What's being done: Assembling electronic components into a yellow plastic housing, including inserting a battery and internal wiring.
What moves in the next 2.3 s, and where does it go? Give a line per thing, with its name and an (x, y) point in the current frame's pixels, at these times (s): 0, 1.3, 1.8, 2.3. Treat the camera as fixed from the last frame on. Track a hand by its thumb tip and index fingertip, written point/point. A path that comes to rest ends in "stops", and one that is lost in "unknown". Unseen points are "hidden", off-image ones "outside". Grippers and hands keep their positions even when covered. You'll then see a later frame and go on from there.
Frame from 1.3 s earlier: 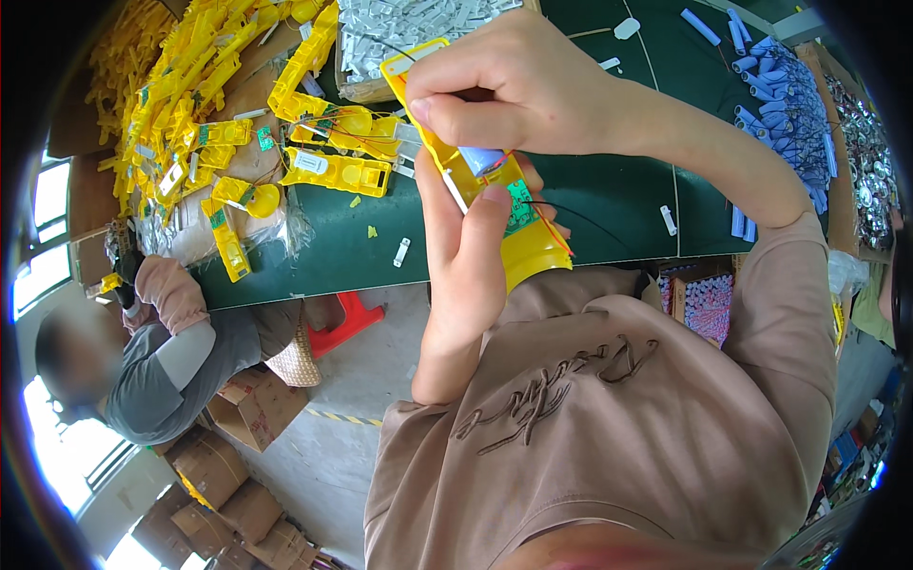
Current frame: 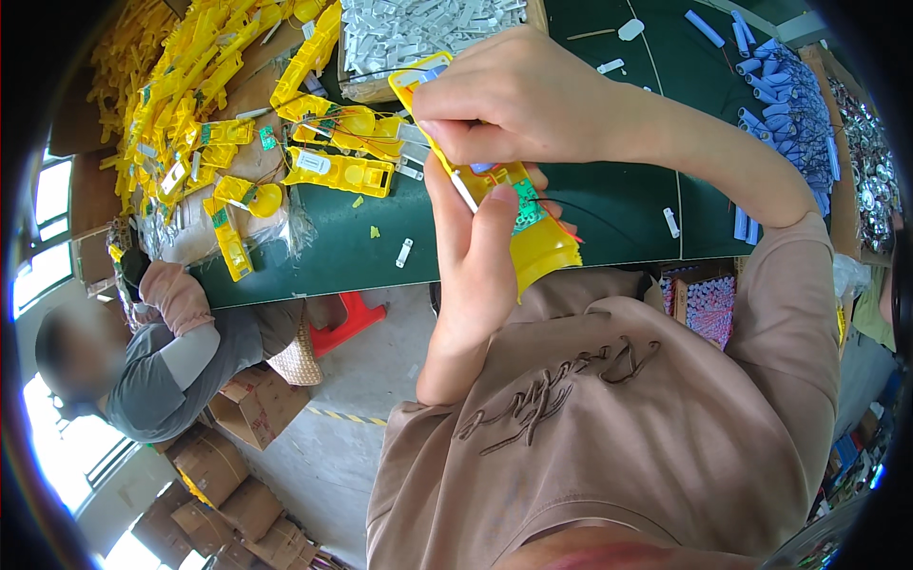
yellow plastic housing: (475, 181) (418, 138) (431, 131) (449, 156)
blue cylindrical battery with wires: (478, 164) (500, 147) (490, 138) (440, 117)
left hand: (503, 187)/(471, 132) (453, 163)/(388, 117) (437, 148)/(409, 109) (478, 168)/(454, 115)
right hand: (447, 134)/(460, 124) (482, 175)/(490, 159) (489, 186)/(491, 174) (443, 119)/(428, 109)

